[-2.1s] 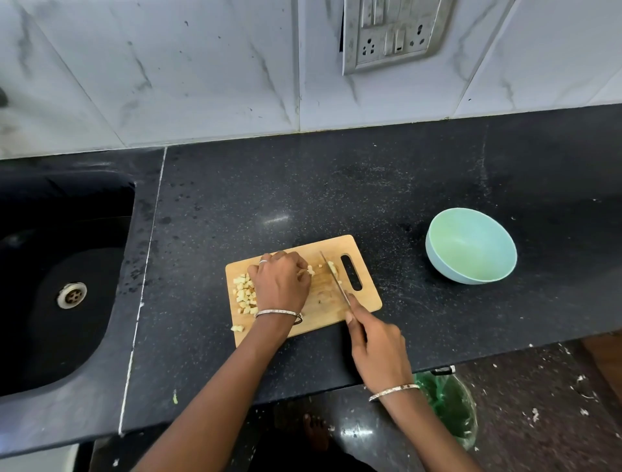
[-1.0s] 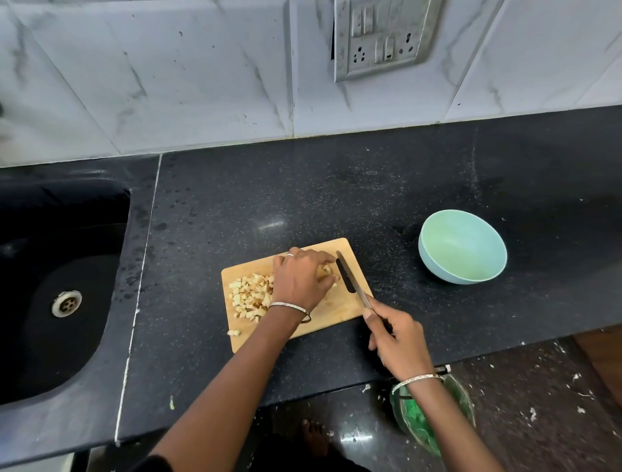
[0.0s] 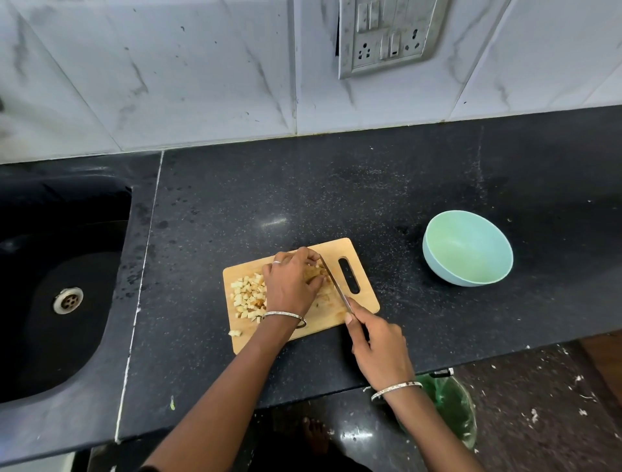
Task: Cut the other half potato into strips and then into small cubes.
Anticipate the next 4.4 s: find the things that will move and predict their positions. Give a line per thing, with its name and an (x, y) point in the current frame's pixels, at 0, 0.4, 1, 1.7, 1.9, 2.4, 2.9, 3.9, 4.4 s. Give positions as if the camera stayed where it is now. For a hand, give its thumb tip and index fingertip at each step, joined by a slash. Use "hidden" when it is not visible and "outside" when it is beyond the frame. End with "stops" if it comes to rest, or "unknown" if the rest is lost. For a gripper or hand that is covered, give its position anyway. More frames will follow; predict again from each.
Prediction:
black-handled kitchen knife: (338, 289) (335, 286) (334, 286) (339, 296) (352, 287) (339, 291) (317, 317) (347, 293) (347, 294)
heap of potato cubes: (250, 295) (250, 295) (250, 295) (250, 295) (250, 295) (287, 287) (282, 300) (256, 286) (258, 289)
left hand: (324, 276)/(317, 258) (324, 274)/(319, 264) (322, 270)/(321, 268) (318, 266)/(319, 267) (313, 273)/(311, 272) (278, 272)/(286, 258) (294, 298)/(303, 290) (303, 292)/(304, 285) (300, 279)/(293, 282)
right hand: (347, 313)/(342, 291) (347, 315)/(339, 290) (344, 313)/(336, 290) (350, 324)/(342, 298) (360, 313)/(354, 288) (348, 314)/(341, 291) (320, 322)/(308, 297) (355, 319)/(352, 299) (355, 319)/(351, 301)

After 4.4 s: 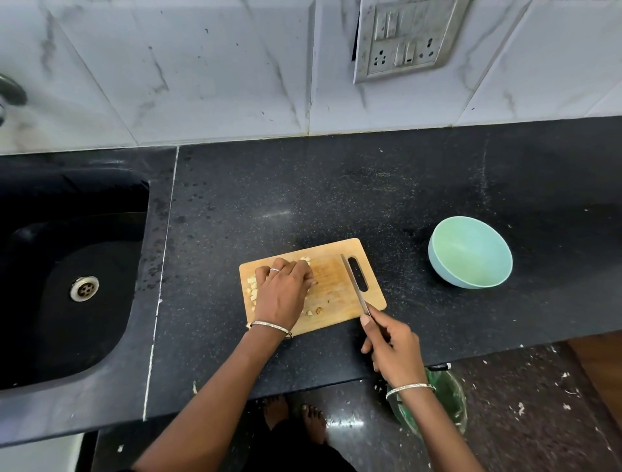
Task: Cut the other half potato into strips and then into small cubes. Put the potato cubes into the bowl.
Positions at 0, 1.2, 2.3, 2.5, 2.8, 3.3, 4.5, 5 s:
black-handled kitchen knife: (359, 293) (390, 271) (390, 279) stops
heap of potato cubes: (280, 287) (290, 288) (280, 291) (281, 291) (280, 288) (289, 281) (460, 257) (448, 264)
left hand: (313, 277)/(307, 280) (279, 279)/(281, 270) (275, 325)/(251, 268) (276, 324)/(258, 270) (277, 314)/(269, 270) (288, 303)/(282, 270) (453, 268)/(461, 242) (453, 241)/(450, 232)
right hand: (365, 316)/(361, 299) (389, 293)/(399, 271) (296, 324)/(315, 266) (286, 322)/(296, 265) (281, 316)/(281, 267) (291, 301)/(292, 274) (475, 272)/(462, 249) (475, 262)/(461, 259)

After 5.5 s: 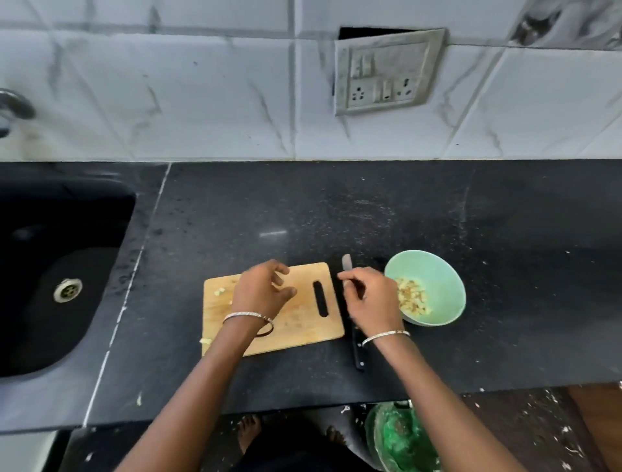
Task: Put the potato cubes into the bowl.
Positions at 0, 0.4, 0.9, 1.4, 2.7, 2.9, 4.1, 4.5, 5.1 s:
small handful of potato cubes: (243, 311) (237, 312) (231, 303) (240, 323) (250, 308) (260, 301) (413, 285) hidden hidden
left hand: (296, 290)/(288, 274) (209, 331)/(194, 301) (210, 339)/(205, 324) (221, 320)/(224, 311) (250, 323)/(251, 308) (258, 313)/(262, 299) (413, 270)/(410, 270) (290, 300)/(282, 291) (253, 331)/(251, 317)
right hand: (349, 282)/(340, 276) (234, 284)/(250, 257) (224, 295)/(222, 283) (249, 316)/(243, 306) (250, 334)/(257, 313) (259, 323)/(262, 305) (428, 278)/(418, 275) (329, 316)/(322, 307) (284, 308)/(274, 300)

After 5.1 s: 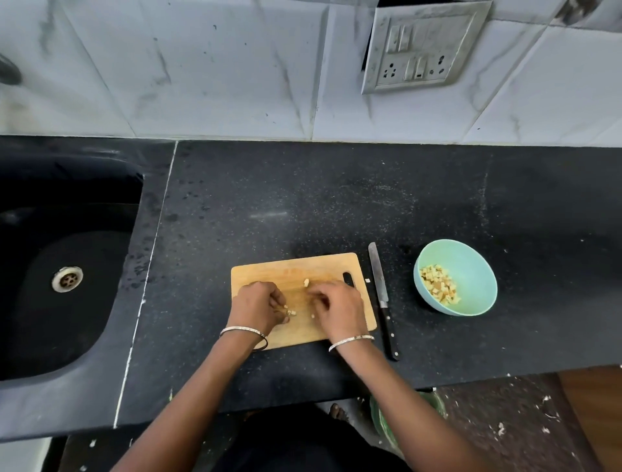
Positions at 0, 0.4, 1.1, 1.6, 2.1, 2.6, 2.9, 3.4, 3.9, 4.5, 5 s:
pinch of potato bits: (290, 311) (291, 308) (289, 306) (289, 306) (288, 307) (289, 306) (309, 307) (309, 308) (414, 268) hidden hidden
left hand: (286, 323)/(284, 309) (288, 312)/(288, 303) (276, 301)/(282, 302) (278, 315)/(276, 296) (279, 305)/(285, 304) (263, 301)/(270, 300) (275, 303)/(277, 301) (283, 306)/(284, 304) (333, 305)/(329, 299) (321, 325)/(321, 315) (312, 319)/(319, 324)
right hand: (318, 299)/(306, 291) (373, 284)/(365, 277) (311, 278)/(305, 277) (325, 304)/(308, 283) (300, 317)/(294, 287) (295, 330)/(287, 315) (323, 351)/(309, 318) (312, 339)/(306, 323) (418, 276)/(415, 268) (416, 264)/(408, 257) (378, 265)/(369, 257)

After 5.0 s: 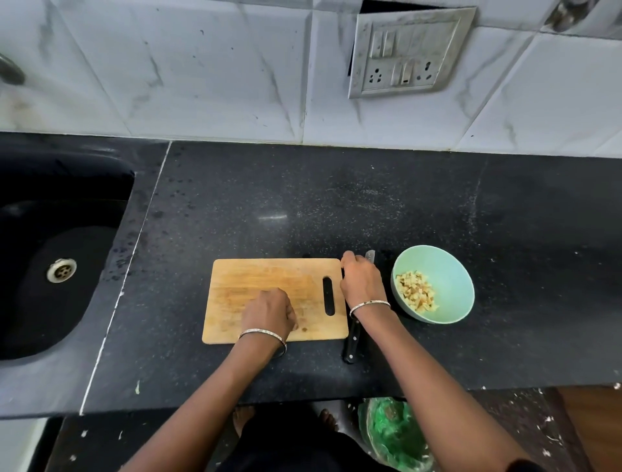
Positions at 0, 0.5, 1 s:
left hand: (284, 320)/(290, 325) (365, 289)/(368, 289) (413, 276)/(425, 275)
right hand: (356, 269)/(347, 261) (432, 278)/(434, 266) (468, 285)/(457, 277)

